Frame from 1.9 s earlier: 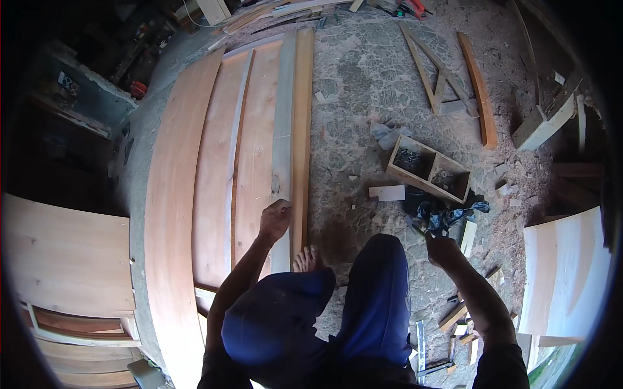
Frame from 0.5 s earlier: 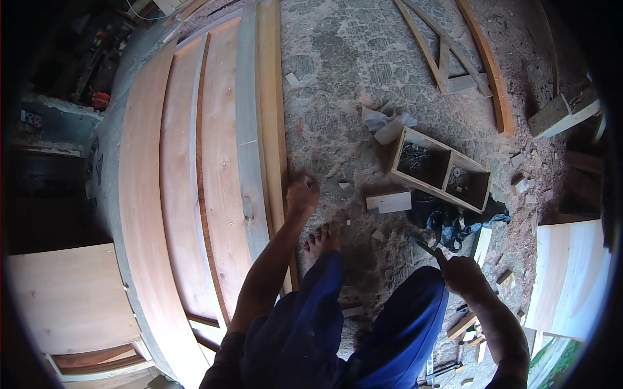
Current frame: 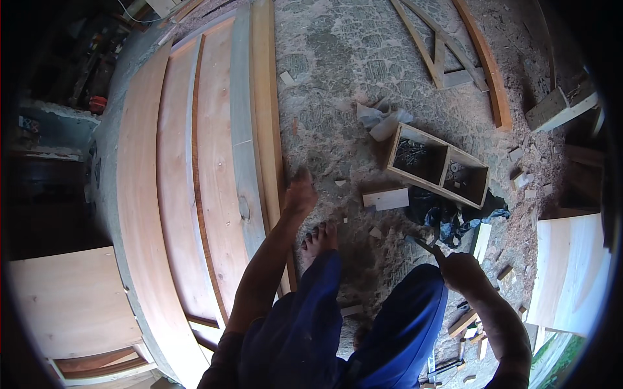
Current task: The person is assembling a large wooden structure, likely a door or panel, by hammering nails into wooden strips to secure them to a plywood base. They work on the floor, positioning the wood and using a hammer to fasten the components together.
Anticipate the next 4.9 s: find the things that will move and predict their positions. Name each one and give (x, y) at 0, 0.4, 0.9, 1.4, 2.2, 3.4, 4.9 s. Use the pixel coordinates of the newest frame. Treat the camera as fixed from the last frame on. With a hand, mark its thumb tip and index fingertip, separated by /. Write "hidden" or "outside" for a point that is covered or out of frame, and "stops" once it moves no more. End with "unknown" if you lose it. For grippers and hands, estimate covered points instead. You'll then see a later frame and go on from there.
hammer with green handle: (434, 251) (433, 251) (434, 250) (436, 255) (415, 292) hidden (200, 4)
left hand: (307, 182)/(306, 174) (307, 190)/(305, 186) (311, 193)/(309, 175) (303, 193)/(305, 186) (180, 246)/(200, 243) unknown
right hand: (446, 266)/(437, 246) (444, 265)/(435, 246) (444, 267)/(436, 244) (448, 277)/(437, 249) (417, 316)/(425, 306) unknown

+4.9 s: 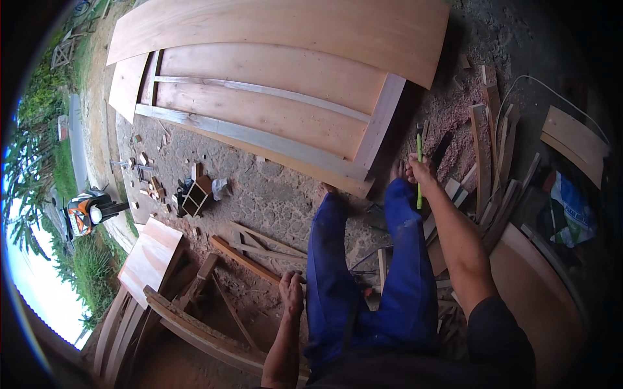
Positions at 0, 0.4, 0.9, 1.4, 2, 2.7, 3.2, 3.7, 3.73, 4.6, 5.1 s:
hammer with green handle: (420, 153) (408, 106) (396, 110) (380, 108) (376, 97) (366, 86) (340, 113) (348, 108) (348, 108) (367, 107) (363, 107)
wooden door frame with plywood backing: (248, 89) (266, 89) (261, 98) (257, 101) stops
thin steel nail: hidden hidden hidden hidden hidden hidden hidden (344, 123) (344, 124) (358, 123) (357, 124)
left hand: (297, 276)/(301, 275) (315, 273)/(319, 275) (310, 274)/(313, 274) (301, 266)/(303, 264) (334, 144)/(337, 144) (323, 110)/(327, 107) (328, 113)/(333, 104) (331, 119)/(336, 120) (334, 119)/(339, 121) (358, 124)/(356, 126) (357, 126)/(357, 128)
right hand: (410, 157)/(409, 155) (398, 111)/(399, 108) (386, 119)/(387, 113) (388, 119)/(389, 114) (385, 106)/(385, 100) (370, 95)/(376, 93) (340, 125)/(342, 123) (348, 119)/(353, 122) (349, 119)/(354, 121) (382, 116)/(374, 105) (380, 114)/(370, 104)

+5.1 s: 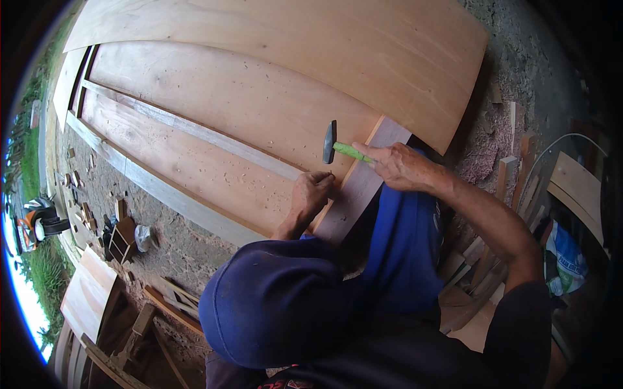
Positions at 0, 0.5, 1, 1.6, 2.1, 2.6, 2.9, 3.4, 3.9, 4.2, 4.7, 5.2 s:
hammer with green handle: (348, 150) (343, 136) (345, 157) (350, 138) (353, 158) (337, 129) (317, 139) (315, 142) (308, 143) (304, 139) (311, 143) (327, 148)
left hand: (331, 177)/(331, 178) (330, 179)/(330, 178) (330, 180)/(329, 181) (335, 197)/(327, 199) (336, 198)/(330, 201) (338, 198)/(330, 201) (338, 198)/(330, 200) (332, 193)/(327, 204) (312, 180)/(310, 200) (271, 163)/(275, 186) (286, 154)/(285, 177) (286, 158)/(284, 184)
right hand: (376, 167)/(360, 146) (369, 156)/(356, 138) (374, 166)/(355, 148) (378, 161)/(363, 137) (382, 162)/(365, 140) (356, 157)/(358, 145) (336, 165)/(340, 154) (333, 166)/(337, 158) (327, 167)/(331, 157) (322, 166)/(327, 154) (329, 171)/(334, 159) (352, 156)/(343, 145)

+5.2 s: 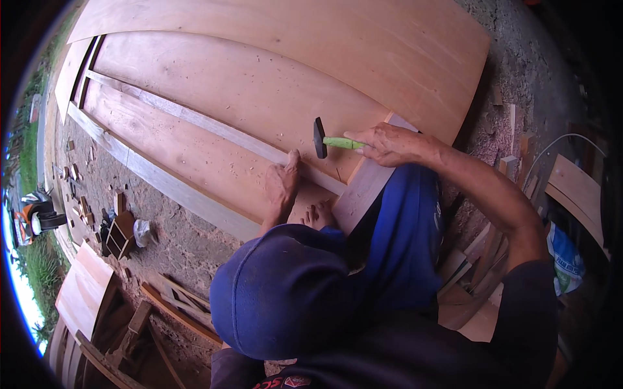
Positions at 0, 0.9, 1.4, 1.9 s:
hammer with green handle: (337, 142) (356, 153) (319, 142) (308, 133)
right hand: (361, 150)/(352, 140) (378, 154)/(363, 139) (342, 166)/(342, 157) (338, 144)/(324, 128)

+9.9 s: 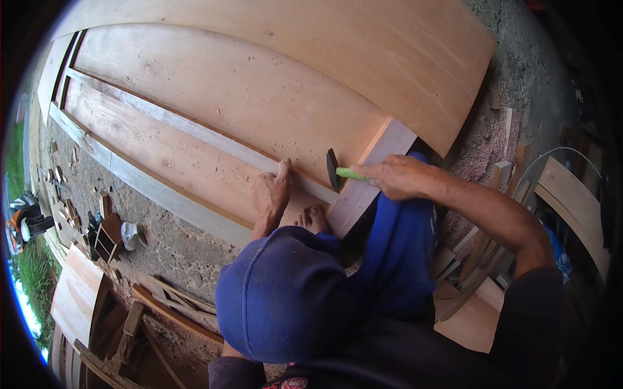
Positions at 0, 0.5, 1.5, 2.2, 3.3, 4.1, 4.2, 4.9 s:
hammer with green handle: (346, 172) (331, 134) (288, 94) (290, 124) (309, 185) (293, 205) (294, 208) (287, 225)
thin steel nail: hidden hidden (295, 142) (300, 155) (312, 187) (324, 185) (324, 185) (327, 180)
left hand: (286, 158)/(282, 187) (282, 160)/(279, 192) (275, 145)/(297, 150) (266, 185)/(274, 185) (306, 188)/(310, 182) (326, 184)/(336, 180) (325, 184)/(335, 179) (331, 180)/(337, 173)
right hand: (371, 160)/(353, 145) (361, 155)/(341, 133) (299, 136)/(303, 137) (308, 161)/(298, 151) (342, 204)/(323, 181) (331, 192)/(298, 191) (329, 194)/(298, 194) (300, 206)/(285, 214)

